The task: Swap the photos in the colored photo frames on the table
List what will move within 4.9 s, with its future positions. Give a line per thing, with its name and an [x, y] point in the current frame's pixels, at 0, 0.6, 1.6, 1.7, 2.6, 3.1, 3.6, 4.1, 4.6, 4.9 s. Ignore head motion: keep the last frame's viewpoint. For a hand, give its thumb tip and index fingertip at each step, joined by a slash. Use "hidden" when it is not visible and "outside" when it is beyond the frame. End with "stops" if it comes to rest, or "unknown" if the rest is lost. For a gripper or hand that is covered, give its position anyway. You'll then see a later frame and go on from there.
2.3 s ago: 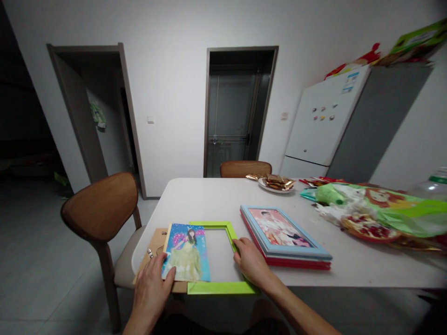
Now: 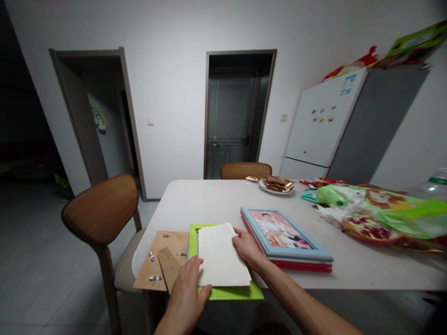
green photo frame: [222, 261] [222, 261] [222, 261] [222, 261] [211, 254] [212, 253] [213, 254] [213, 254] [216, 258] [215, 258]
brown frame backing board with stand: [165, 260] [165, 260] [166, 254] [169, 249] [213, 251] [214, 250] [215, 252] [214, 249] stops
left hand: [204, 285]/[203, 261] [208, 289]/[208, 269] [156, 279]/[157, 258] [162, 273]/[160, 253] [212, 289]/[213, 278] [209, 294]/[211, 281] [208, 294]/[212, 270] [207, 292]/[210, 265] [209, 298]/[214, 280] [209, 299]/[209, 290]
right hand: [234, 240]/[226, 229] [225, 241]/[228, 236] [169, 286]/[170, 257] [176, 276]/[174, 250] [233, 273]/[221, 260] [226, 248]/[225, 246] [226, 252]/[226, 250] [219, 284]/[216, 287] [206, 262]/[202, 263] [205, 264]/[200, 265]

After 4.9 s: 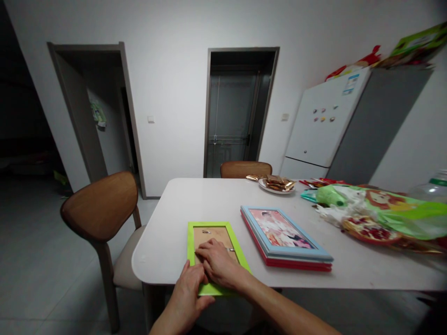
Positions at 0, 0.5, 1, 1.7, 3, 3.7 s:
green photo frame: [215, 257] [216, 258] [215, 257] [216, 257] [212, 233] [219, 240]
photo of a woman in a yellow dress: hidden hidden hidden hidden [213, 229] [219, 238]
brown frame backing board with stand: [215, 248] [216, 248] [213, 256] [214, 256] hidden hidden
left hand: [208, 297]/[209, 288] [210, 297]/[210, 288] [211, 303]/[211, 269] [209, 302]/[211, 270] [206, 253]/[202, 246] [202, 257]/[195, 249]
right hand: [205, 262]/[200, 263] [204, 261]/[196, 263] [206, 232]/[204, 234] [208, 228]/[209, 227] unknown

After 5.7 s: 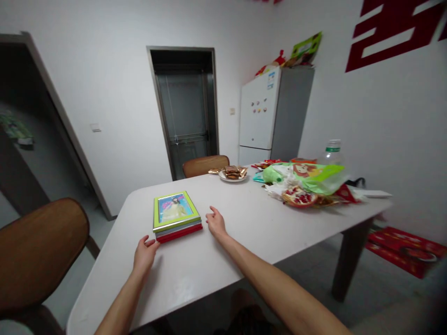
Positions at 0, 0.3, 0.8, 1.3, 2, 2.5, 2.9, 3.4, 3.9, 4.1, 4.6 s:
green photo frame: [175, 210] [175, 210] [175, 210] [170, 214] [180, 238] [192, 289] [192, 283] stops
photo of a woman in a yellow dress: [175, 208] [175, 208] [175, 208] [170, 213] [181, 236] hidden hidden hidden hidden hidden hidden
brown frame backing board with stand: hidden hidden hidden hidden hidden [191, 287] [190, 282] [190, 283] [189, 276] [189, 276] [187, 283]
left hand: [159, 240]/[153, 230] [171, 214]/[155, 190] [159, 215]/[166, 214] [149, 215]/[163, 242] [177, 252]/[174, 244] outside/[214, 304] outside/[212, 311] outside/[184, 332] outside/[186, 319] outside/[185, 329] outside/[184, 307]
right hand: [208, 213]/[208, 204] [182, 218]/[183, 188] [181, 209]/[171, 221] [166, 214]/[169, 238] [179, 244]/[177, 226] [207, 269]/[196, 251] [211, 268]/[204, 254] [206, 263]/[201, 263] [166, 288]/[166, 286] [164, 286]/[165, 285] [174, 253]/[178, 249]

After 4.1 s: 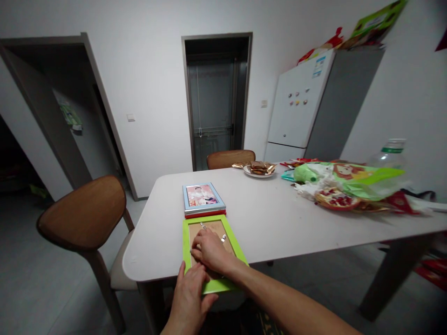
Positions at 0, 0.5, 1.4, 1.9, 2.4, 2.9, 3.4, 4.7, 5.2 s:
green photo frame: [213, 252] [213, 252] [214, 253] [214, 252] [214, 251] [215, 251] [217, 251] [223, 251] [222, 252]
photo of a woman in a yellow dress: hidden hidden hidden hidden hidden [212, 249] [215, 248] [185, 253] [187, 253]
brown frame backing board with stand: [215, 247] [211, 252] [213, 252] [210, 249] [207, 244] [167, 248] [163, 254] [152, 255] [152, 255]
left hand: [209, 296]/[212, 283] [209, 297]/[211, 268] [208, 296]/[213, 270] [210, 293]/[213, 273] [204, 267]/[198, 248] [152, 252]/[146, 243] [147, 257]/[144, 247] [169, 271]/[166, 259] [184, 289]/[188, 262]
right hand: [193, 250]/[193, 250] [201, 228]/[204, 226] [215, 254]/[206, 250] [215, 268]/[208, 257] [219, 253]/[207, 241] [224, 233]/[222, 223] [234, 237]/[233, 225] [237, 236]/[235, 226] [233, 237]/[229, 227]

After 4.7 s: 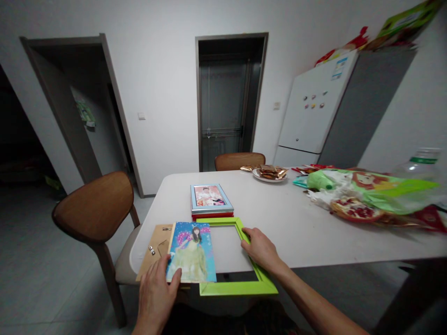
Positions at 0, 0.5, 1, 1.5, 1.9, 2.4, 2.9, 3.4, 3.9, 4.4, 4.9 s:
photo of a woman in a yellow dress: [191, 252] [193, 252] [180, 229] [228, 242] [229, 247] [227, 249] [225, 250] [224, 250] [225, 248] [226, 249] hidden
brown frame backing board with stand: [158, 251] [158, 251] [158, 251] [158, 251] [158, 251] [158, 251] [158, 251] [158, 251] [167, 252] [173, 241] [225, 252]
left hand: [175, 269]/[172, 257] [189, 289]/[194, 262] [172, 244]/[175, 233] [199, 252]/[192, 238] [217, 284]/[215, 261] [216, 284]/[215, 264] [219, 283]/[220, 270] [219, 284]/[220, 274] [162, 288]/[166, 260] [166, 270]/[166, 247] [215, 276]/[218, 265]
right hand: [245, 239]/[243, 229] [241, 240]/[237, 229] [215, 245]/[207, 240] [240, 225]/[233, 221] [237, 230]/[229, 221] [235, 232]/[228, 228] [233, 231]/[235, 229] [231, 233]/[235, 228] [200, 250]/[198, 236] [187, 265]/[180, 248] [243, 268]/[230, 256]

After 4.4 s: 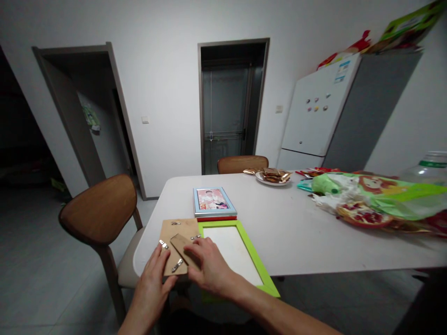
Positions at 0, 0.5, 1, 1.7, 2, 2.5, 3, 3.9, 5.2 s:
brown frame backing board with stand: [179, 246] [229, 257] [227, 253] [229, 255] [229, 255] [230, 256] [231, 257] [226, 254] [226, 257]
left hand: [169, 274]/[170, 251] [220, 282]/[222, 270] [227, 305]/[225, 276] [226, 305]/[224, 283] [226, 304]/[224, 279] [226, 305]/[223, 275] [225, 306]/[220, 268] [226, 308]/[223, 276] [225, 310]/[222, 272]
right hand: [191, 270]/[184, 252] [248, 275]/[234, 261] [231, 277]/[228, 281] [240, 255]/[236, 247] [237, 250]/[240, 254] [243, 244]/[239, 246] [247, 250]/[246, 259] [211, 253]/[209, 256] [215, 230]/[212, 232]

